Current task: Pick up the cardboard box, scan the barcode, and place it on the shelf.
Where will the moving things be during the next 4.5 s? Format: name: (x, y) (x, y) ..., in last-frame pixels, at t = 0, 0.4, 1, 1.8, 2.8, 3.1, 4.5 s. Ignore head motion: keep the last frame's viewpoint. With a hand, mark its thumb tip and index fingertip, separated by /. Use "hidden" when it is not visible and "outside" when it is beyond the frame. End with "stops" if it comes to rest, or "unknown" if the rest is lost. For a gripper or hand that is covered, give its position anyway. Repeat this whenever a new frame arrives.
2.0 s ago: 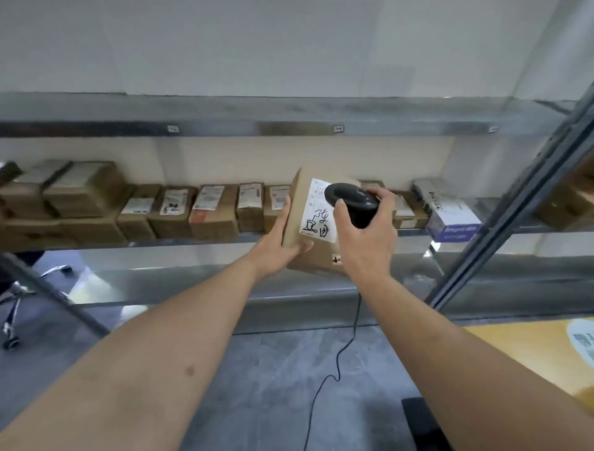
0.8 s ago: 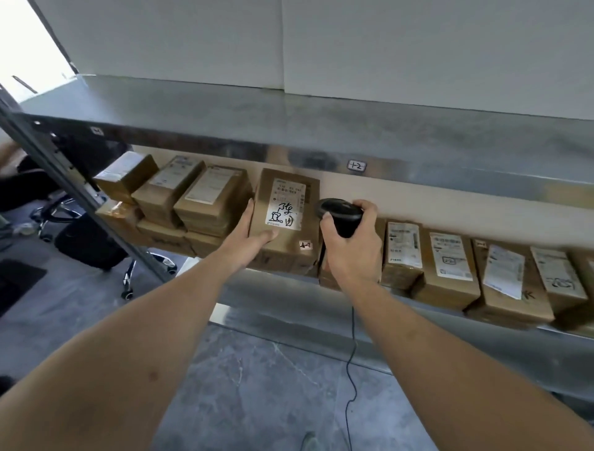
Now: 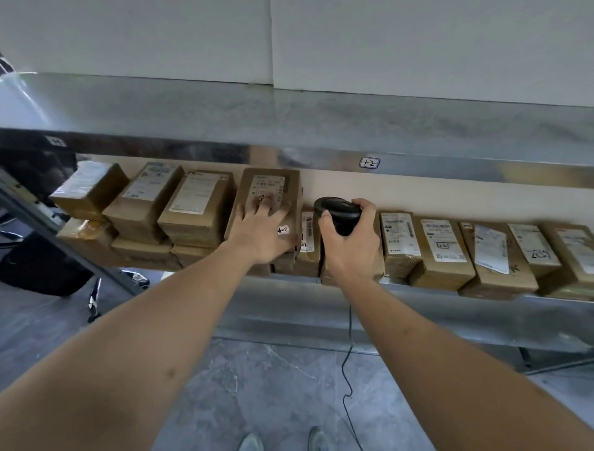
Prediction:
black corded barcode scanner: (338, 213) (340, 212) (457, 282) outside outside hidden outside
left hand: (300, 235)/(287, 197) (295, 235)/(287, 200) (390, 275)/(394, 242) outside outside outside outside
right hand: (327, 212)/(354, 200) (329, 210)/(358, 198) (444, 272)/(486, 274) outside unknown

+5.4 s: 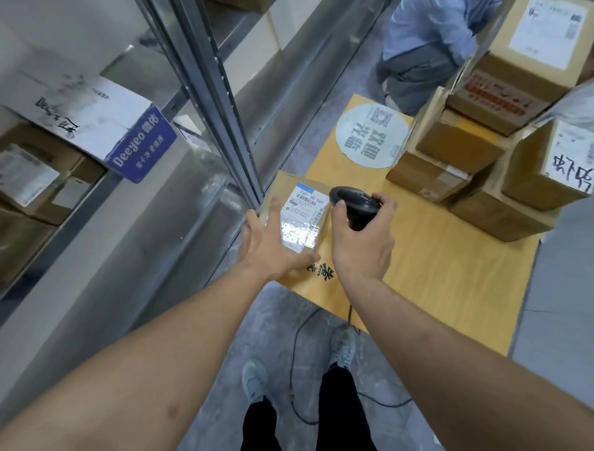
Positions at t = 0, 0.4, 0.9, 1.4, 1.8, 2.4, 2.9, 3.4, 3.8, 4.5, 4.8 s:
black corded barcode scanner: (355, 205) (355, 207) (334, 218) (274, 196) (161, 192) hidden hidden hidden hidden hidden hidden
small cardboard box with blue-marked label: (297, 214) (300, 219) (277, 238) (224, 190) (136, 173) outside hidden outside outside outside outside
left hand: (322, 259)/(276, 195) (304, 235)/(272, 198) (261, 253)/(244, 207) (221, 223)/(150, 159) (119, 232)/outside unknown
right hand: (344, 202)/(372, 197) (345, 205)/(371, 199) (323, 217)/(349, 208) (255, 198)/(291, 182) (119, 196)/(195, 160) unknown

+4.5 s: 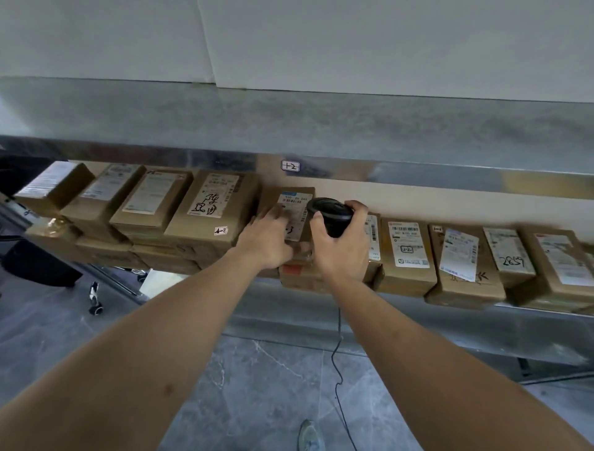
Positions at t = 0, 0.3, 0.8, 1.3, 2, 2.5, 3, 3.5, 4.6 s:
black corded barcode scanner: (330, 214) (337, 218) (372, 243) outside outside hidden hidden hidden hidden
left hand: (305, 245)/(291, 218) (305, 243)/(291, 209) (323, 249)/(315, 236) (422, 380)/(421, 338) outside outside unknown
right hand: (321, 213)/(348, 201) (328, 219)/(354, 206) (358, 241)/(393, 231) (494, 443)/outside outside unknown

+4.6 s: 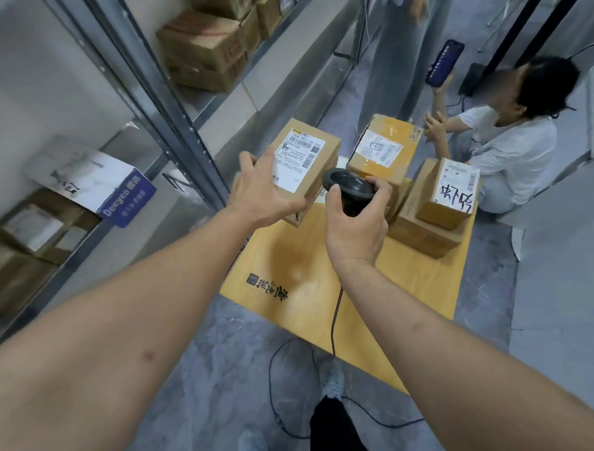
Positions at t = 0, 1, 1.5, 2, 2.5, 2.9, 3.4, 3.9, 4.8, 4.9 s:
black corded barcode scanner: (350, 190) (296, 255) (275, 258) (251, 254) (171, 249) (19, 302) outside outside outside outside
cardboard box with white label and red side print: (299, 167) (263, 257) (235, 264) (225, 267) (152, 246) (35, 277) outside outside outside outside
left hand: (307, 201)/(275, 150) (263, 286)/(235, 251) (233, 284)/(213, 255) (216, 288)/(191, 248) (154, 279)/(99, 228) (50, 318)/outside outside outside outside outside
right hand: (336, 188)/(363, 180) (286, 255)/(306, 245) (265, 259)/(285, 248) (241, 256)/(262, 243) (154, 251)/(181, 234) outside/(38, 278) outside outside outside outside

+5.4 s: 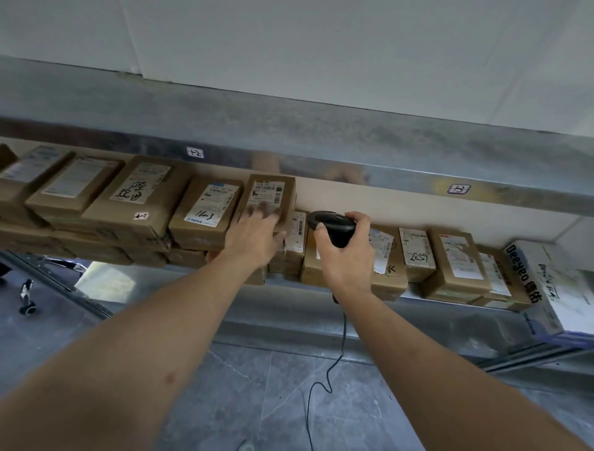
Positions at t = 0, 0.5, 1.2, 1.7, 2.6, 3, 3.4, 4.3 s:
black corded barcode scanner: (332, 227) (346, 229) (428, 330) outside hidden hidden outside outside
left hand: (286, 233)/(279, 207) (296, 243)/(289, 223) (368, 309)/(360, 271) outside outside outside outside outside
right hand: (322, 225)/(344, 214) (335, 228)/(359, 216) (414, 324)/(453, 318) outside unknown

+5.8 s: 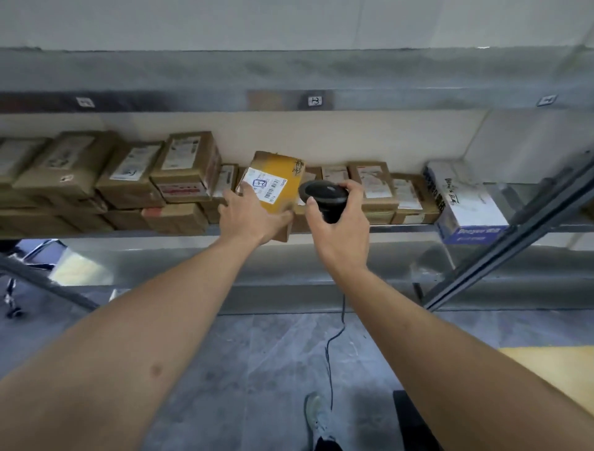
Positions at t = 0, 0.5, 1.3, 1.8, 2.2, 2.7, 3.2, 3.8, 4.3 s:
black corded barcode scanner: (324, 198) (308, 165) (325, 177) (444, 276) outside outside outside outside outside
yellow-taped cardboard box: (271, 184) (252, 170) (252, 169) (252, 169) (252, 169) hidden hidden hidden hidden
left hand: (298, 206)/(243, 185) (283, 179)/(237, 172) (293, 185)/(285, 165) (380, 257)/(385, 222) (585, 428)/(587, 363) outside outside outside outside
right hand: (310, 199)/(335, 183) (297, 166)/(313, 154) (314, 174)/(338, 166) (432, 265)/(473, 271) outside outside outside outside outside

